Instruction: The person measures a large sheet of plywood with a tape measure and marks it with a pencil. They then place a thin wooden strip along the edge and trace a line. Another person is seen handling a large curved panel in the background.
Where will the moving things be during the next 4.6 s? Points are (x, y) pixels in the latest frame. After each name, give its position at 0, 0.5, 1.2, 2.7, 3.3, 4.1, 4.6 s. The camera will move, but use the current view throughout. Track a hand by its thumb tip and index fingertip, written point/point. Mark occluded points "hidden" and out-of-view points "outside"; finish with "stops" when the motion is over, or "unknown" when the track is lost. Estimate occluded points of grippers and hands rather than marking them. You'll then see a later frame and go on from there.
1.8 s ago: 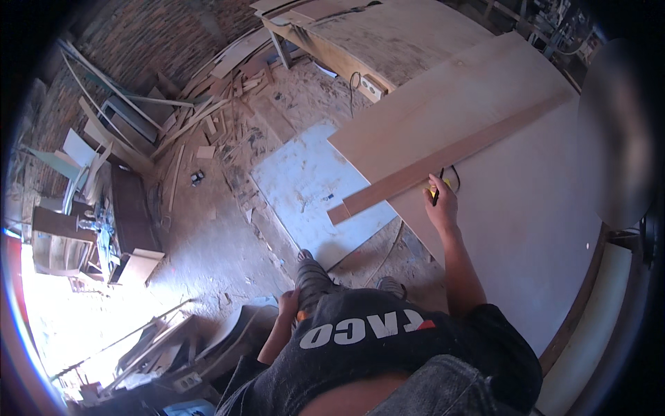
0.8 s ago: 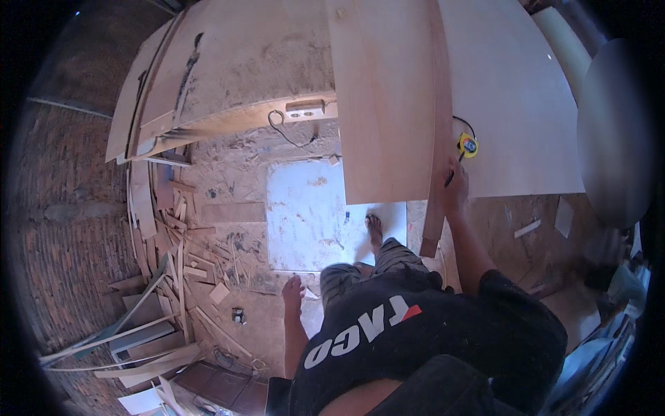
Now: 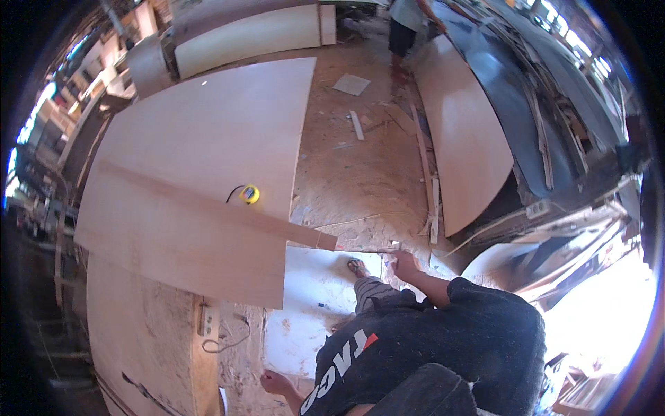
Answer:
black pen: (394, 261) (425, 242) (449, 239) hidden hidden (451, 87) (452, 65)
left hand: (265, 369)/(267, 374) (261, 272)/(261, 275) (409, 141)/(416, 146) (406, 40)/(408, 45) (398, 27)/(402, 31) (411, 28)/(410, 32) (415, 34)/(415, 39)
right hand: (393, 264)/(394, 252) (425, 241)/(426, 236) (445, 240)/(448, 242) (430, 113)/(431, 114) (423, 118)/(424, 121) (449, 83)/(449, 89) (452, 64)/(453, 65)

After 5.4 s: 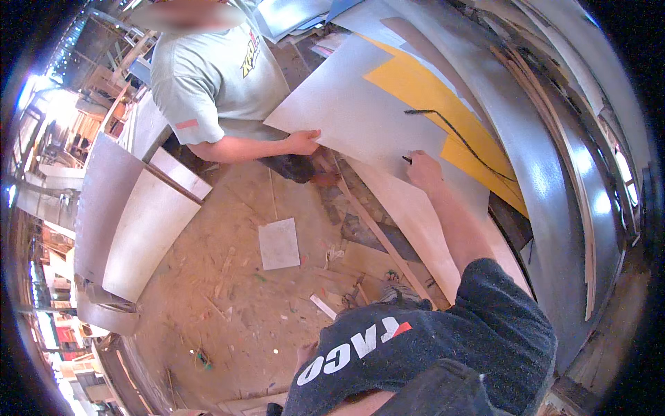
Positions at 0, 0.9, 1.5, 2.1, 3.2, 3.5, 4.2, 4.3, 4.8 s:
black pen: (407, 160) (412, 255) (415, 257) (418, 259) (423, 267) (421, 268) (455, 325) (455, 349) (488, 377)
left hand: (318, 342)/(319, 343) (328, 333)/(327, 335) (334, 330)/(335, 337) (331, 349)/(337, 351) (321, 351)/(328, 352) (321, 351)/(328, 352) (303, 313)/(303, 316) (306, 308)/(305, 311) (356, 321)/(351, 321)
right hand: (410, 164)/(411, 156) (412, 258)/(413, 254) (408, 263)/(416, 264) (414, 266)/(417, 267) (420, 271)/(422, 274) (421, 273)/(423, 275) (449, 322)/(447, 327) (454, 341)/(445, 345) (511, 374)/(508, 371)

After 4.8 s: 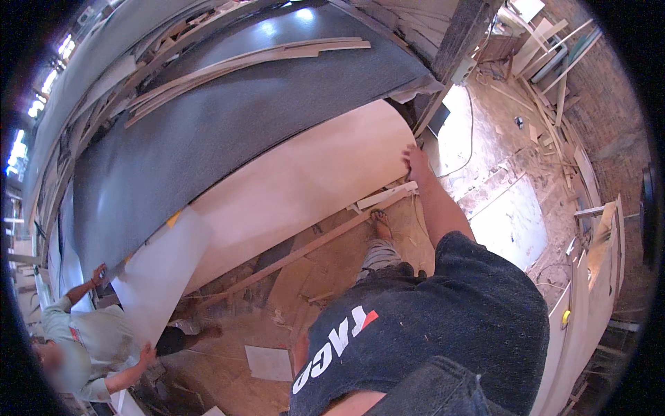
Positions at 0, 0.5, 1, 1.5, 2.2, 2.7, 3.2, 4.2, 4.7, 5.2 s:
black pen: (407, 174) (398, 111) (395, 67) (400, 103) (389, 126) (388, 111) (370, 121) (344, 116) (363, 134) (448, 213)
large dark gray laminate sheet: (223, 130) (257, 105) (264, 93) (247, 105) (230, 93) (226, 102) (224, 114) (211, 121) (235, 106) (235, 106)
left hand: (310, 324)/(314, 327) (344, 280)/(344, 287) (344, 122)/(326, 110) (316, 89)/(314, 88) (313, 68)/(309, 69) (314, 75)/(312, 77) (319, 89)/(317, 90) (297, 107)/(295, 107) (317, 162)/(316, 149) (322, 273)/(319, 276)
right hand: (407, 144)/(404, 148) (396, 88)/(395, 93) (381, 53)/(382, 58) (384, 96)/(383, 103) (381, 109)/(383, 113) (383, 92)/(382, 98) (358, 109)/(357, 113) (332, 108)/(330, 108) (348, 131)/(350, 134) (447, 219)/(448, 222)

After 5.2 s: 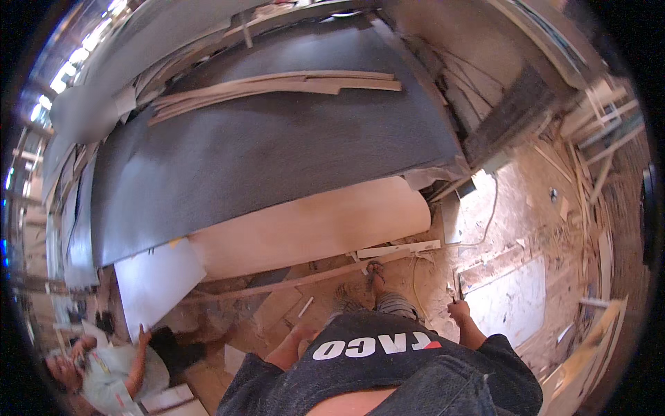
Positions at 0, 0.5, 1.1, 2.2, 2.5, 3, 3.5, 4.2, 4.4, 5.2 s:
black pen: (454, 302) (433, 354) (473, 362) (497, 392) (514, 412) (521, 410) (541, 369) (563, 352) (561, 336) (566, 338)
long thin wooden strip: hidden outside outside outside outside outside outside outside outside (542, 410)
left hand: (321, 331)/(317, 329) (344, 277)/(340, 274) (432, 287)/(428, 285) (559, 260)/(555, 258) (551, 276)/(549, 272) (561, 307)/(559, 305) (564, 374)/(563, 374) (535, 412)/(528, 405) outside/(522, 412) outside/(534, 413)
right hand: (450, 308)/(451, 310) (424, 351)/(424, 354) (472, 362)/(468, 364) (502, 387)/(495, 389) (521, 407)/(510, 413) (532, 400)/(517, 412) (552, 364)/(536, 368) (571, 349)/(561, 347) (569, 333)/(558, 335) (565, 339)/(562, 343)

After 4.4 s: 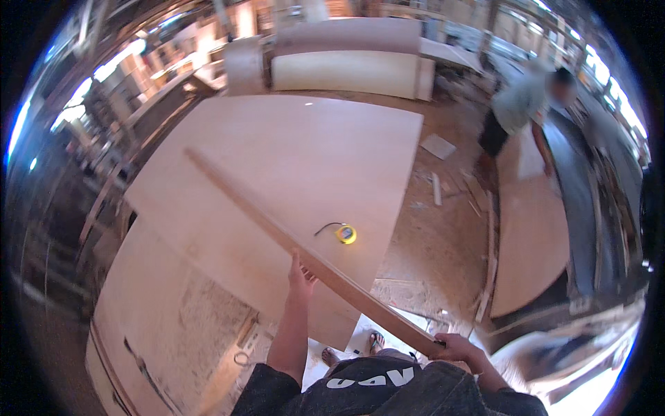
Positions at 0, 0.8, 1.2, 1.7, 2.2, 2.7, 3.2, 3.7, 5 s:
black pen: (439, 343) (412, 359) (397, 343) (385, 342) (369, 337) (353, 329) (350, 328) (349, 329) (346, 333)
long thin wooden strip: (291, 245) (276, 277) (263, 291) (258, 289) (265, 292) (277, 298) (281, 299) (278, 301) (282, 305)
left hand: (293, 253)/(303, 261) (270, 265)/(277, 269) (261, 276)/(261, 283) (253, 283)/(245, 287) (257, 279)/(242, 282) (274, 318)/(272, 324) (307, 316)/(313, 315) (318, 319)/(307, 315) (320, 319)/(306, 321)
right hand: (429, 359)/(434, 344) (405, 361)/(406, 352) (389, 347)/(386, 335) (378, 344)/(374, 334) (363, 341)/(363, 330) (348, 332)/(353, 324) (345, 333)/(351, 325) stops

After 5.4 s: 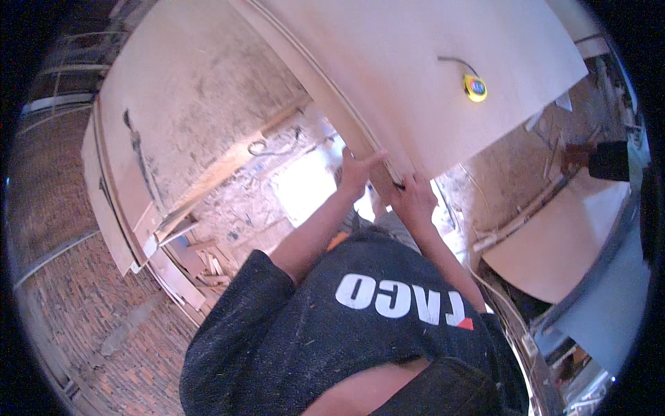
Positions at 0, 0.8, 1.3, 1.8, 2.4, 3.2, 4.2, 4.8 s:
black pen: (399, 186) (440, 228) (438, 228) (444, 229) (397, 174) (387, 167) (446, 143) (396, 143)
long thin wooden strip: (341, 102) (322, 81) (329, 91) (345, 106) (346, 102) (339, 101) (346, 109) (344, 107)
left hand: (385, 154)/(361, 143) (381, 153)/(360, 142) (378, 151)/(356, 141) (382, 151)/(359, 139) (382, 151)/(361, 142) (360, 120)/(335, 121) (367, 122)/(325, 119) (365, 122)/(321, 123)
right hand: (395, 189)/(405, 181) (424, 222)/(422, 220) (423, 220)/(421, 219) (429, 217)/(425, 216) (391, 182)/(398, 162) (382, 171)/(389, 165) (428, 133)/(427, 141) (389, 140)/(386, 139)

